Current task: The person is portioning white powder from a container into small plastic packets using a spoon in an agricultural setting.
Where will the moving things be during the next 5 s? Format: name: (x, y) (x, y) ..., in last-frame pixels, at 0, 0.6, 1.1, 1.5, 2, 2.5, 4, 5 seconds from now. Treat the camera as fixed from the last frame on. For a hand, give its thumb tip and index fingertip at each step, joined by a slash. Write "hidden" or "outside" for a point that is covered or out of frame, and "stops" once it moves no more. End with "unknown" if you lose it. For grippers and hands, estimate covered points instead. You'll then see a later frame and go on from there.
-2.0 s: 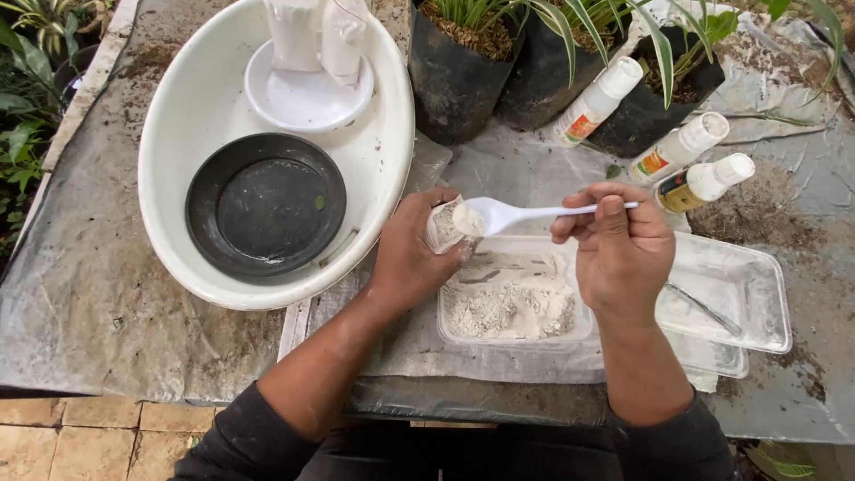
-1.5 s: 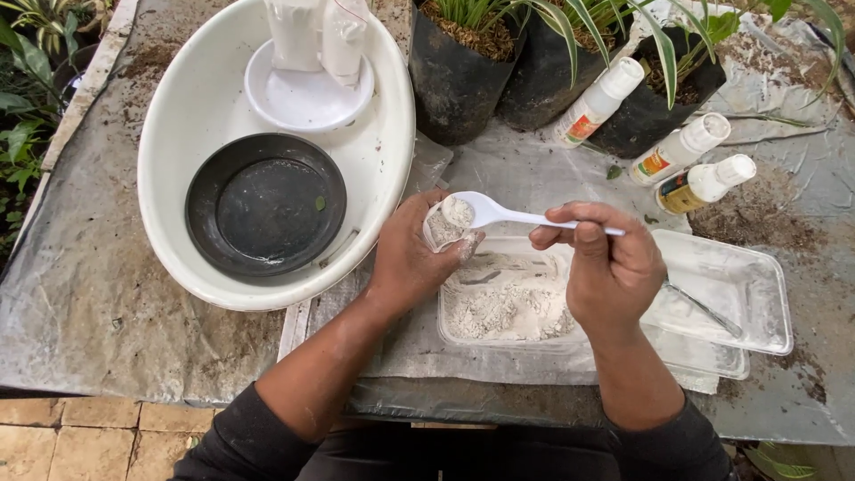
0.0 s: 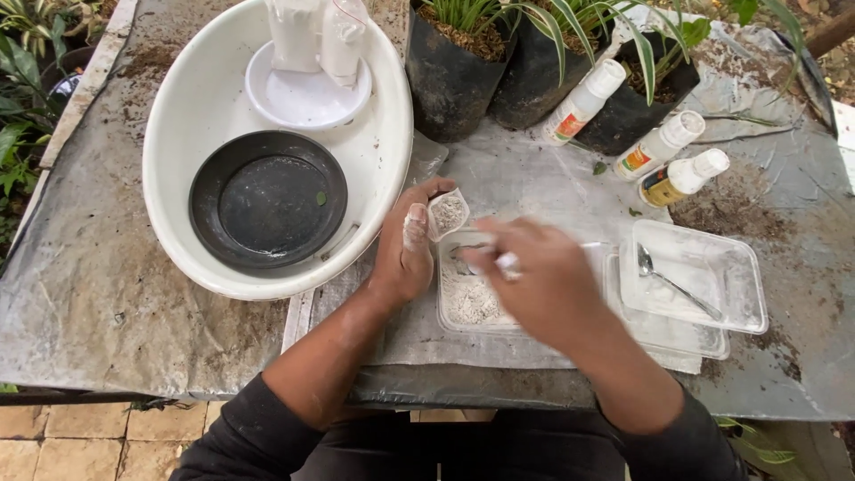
white plastic spoon: (513, 262) (561, 250) stops
small plastic zip packet: (448, 214) (443, 207) (433, 243) (430, 270) (424, 281) (424, 289) (139, 226) (215, 222)
left hand: (412, 210)/(450, 187) (421, 218)/(440, 170) (394, 247)/(430, 204) (379, 281)/(410, 262) (374, 270)/(393, 272) (369, 277)/(385, 283) (99, 216)/(139, 214) (388, 83)/(469, 87)
right hand: (469, 251)/(470, 230) (447, 236)/(440, 231) (463, 250)/(456, 257) (458, 253)/(455, 261) (447, 263)/(442, 267) (453, 261)/(442, 269) (178, 254)/(191, 258) outside

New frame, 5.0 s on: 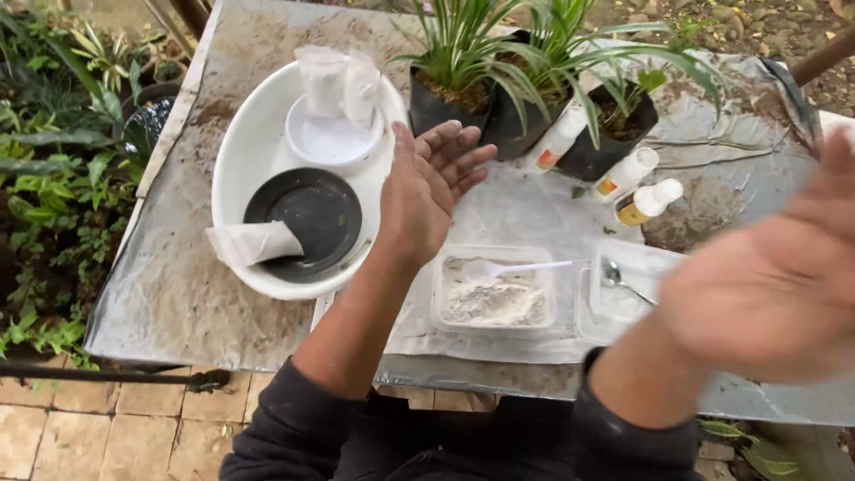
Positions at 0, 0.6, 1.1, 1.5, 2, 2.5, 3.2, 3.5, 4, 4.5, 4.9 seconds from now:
small plastic zip packet: (427, 192) (427, 192) (427, 192) (428, 196) (470, 179) (453, 235) (459, 232) (462, 236) (468, 247) (488, 258) (368, 212)
left hand: (389, 126)/(454, 126) (397, 86)/(470, 59) (372, 41)/(482, 20) (418, 215)/(422, 204) (444, 262)/(436, 267) (504, 246)/(462, 197) (492, 249)/(452, 202) (479, 241)/(453, 201) (477, 242)/(477, 210) (501, 224)/(503, 226) (395, 203)/(381, 205)
right hand: (772, 330)/(757, 272) (489, 133)/(487, 87) (462, 140)/(472, 73) (430, 190)/(443, 165) (500, 175)/(501, 174) (480, 231)/(478, 220) (473, 257)/(479, 234) (469, 258)/(468, 241) (471, 279)/(460, 260) (480, 284)/(508, 288) (502, 306)/(476, 259)

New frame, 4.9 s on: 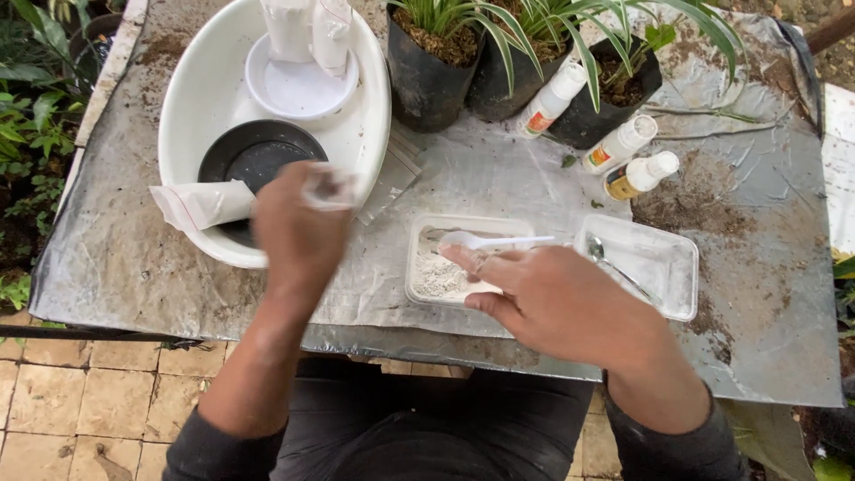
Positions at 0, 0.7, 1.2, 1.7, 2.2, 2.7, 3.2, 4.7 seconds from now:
white plastic spoon: (489, 242) (489, 242) (489, 242) (489, 242) (476, 199) (476, 193) (485, 195) (482, 164)
small plastic zip packet: (330, 190) (399, 243) (399, 249) (403, 228) (425, 184) (431, 189) (431, 197) (422, 194)
clear rectangular tub of white powder: (465, 262) (469, 253) (470, 254) (464, 224) stops
left hand: (360, 180)/(345, 182) (420, 257)/(405, 235) (419, 260)/(402, 243) (418, 245)/(403, 216) (437, 186)/(427, 154) (444, 184)/(438, 153) (442, 190)/(439, 163) (445, 187)/(432, 163)
right hand: (471, 294)/(446, 243) (483, 288)/(496, 297) (460, 309)/(483, 287) (462, 279)/(478, 253) (476, 215)/(481, 213) (480, 206)/(488, 207) (519, 200)/(520, 181) (482, 145)/(479, 162)

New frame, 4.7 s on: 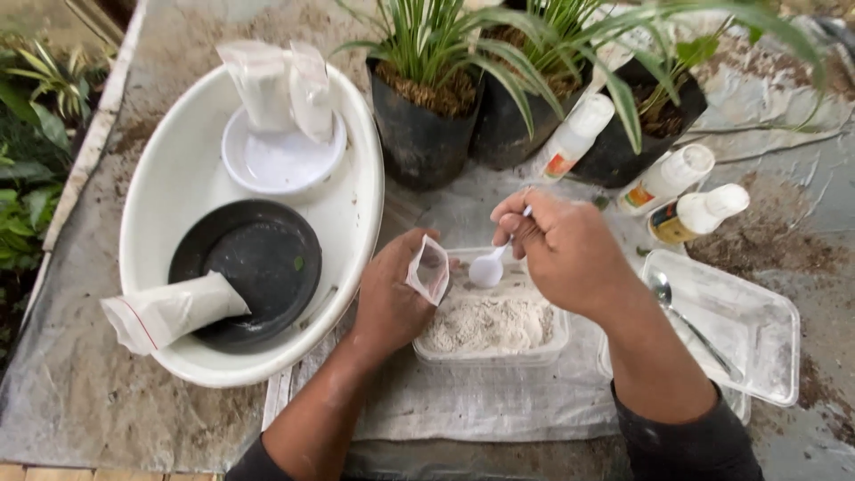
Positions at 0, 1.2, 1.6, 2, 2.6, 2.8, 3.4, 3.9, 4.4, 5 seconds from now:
white plastic spoon: (501, 249) (521, 280) hidden (465, 341) (489, 306) (503, 300) (510, 342) (448, 317) (445, 315) (455, 317)
left hand: (456, 264)/(437, 236) (450, 271)/(423, 224) (455, 271)/(428, 226) (448, 258)/(422, 226) (449, 258)/(420, 225) (445, 263)/(421, 225) stops
right hand: (496, 216)/(496, 235) (604, 164)/(580, 170) (493, 277)/(481, 277) (496, 218)/(483, 225) (549, 187)/(531, 190) (603, 178)/(580, 177) (580, 203)/(558, 204) (485, 215)/(475, 227) (489, 216)/(475, 220) (499, 210)/(487, 213)

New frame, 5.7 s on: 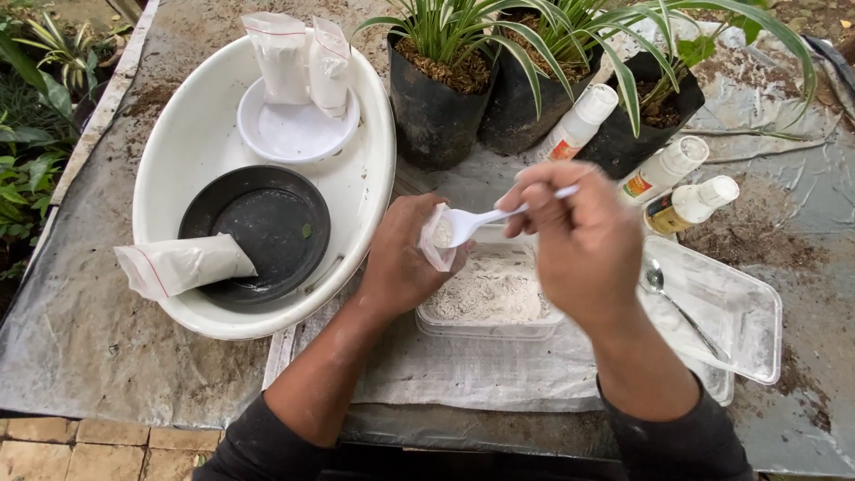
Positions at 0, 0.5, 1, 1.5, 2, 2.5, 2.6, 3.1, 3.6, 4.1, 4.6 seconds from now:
white plastic spoon: (492, 216) (459, 236) (475, 255) (487, 231) (484, 231) (508, 221) (523, 216) (494, 212) (463, 230) (498, 217) (491, 222)
left hand: (469, 248)/(446, 201) (466, 250)/(447, 217) (457, 224)/(434, 199) (457, 227)/(432, 199) (457, 228)/(434, 201) (456, 228)/(433, 201) (455, 228)/(432, 200) (465, 241)/(444, 200) (460, 240)/(445, 204) (463, 234)/(437, 206) (457, 229)/(432, 208)
right hand: (531, 187)/(520, 192) (502, 240)/(479, 243) (484, 220)/(475, 233) (497, 197)/(485, 214) (494, 196)/(485, 214) (545, 171)/(528, 174) (572, 159)/(554, 161) (533, 181)/(519, 193) (493, 226)/(470, 230) (539, 210)/(509, 219) (499, 188)/(491, 202)

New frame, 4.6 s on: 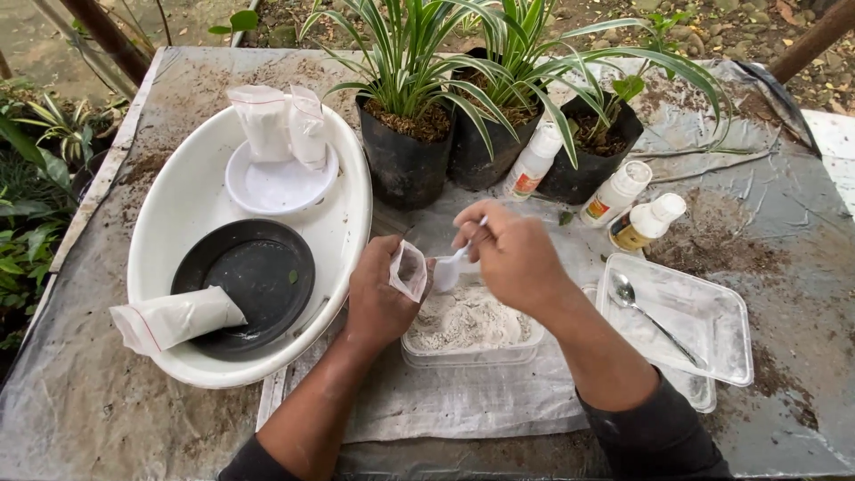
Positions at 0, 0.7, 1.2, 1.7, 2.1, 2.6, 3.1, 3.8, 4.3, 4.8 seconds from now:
white plastic spoon: (460, 254) (452, 256) (460, 255) (499, 231) (448, 251) (499, 253) (464, 277) (445, 289) (454, 274) (461, 256)
right hand: (464, 223)/(458, 236) (451, 233)/(441, 244) (479, 217)/(467, 221) (548, 175)/(532, 177) (483, 224)/(464, 237) (528, 217)/(509, 226) (470, 244)/(463, 256) (451, 259)/(443, 268) (462, 241)/(451, 249) (469, 222)/(462, 238)

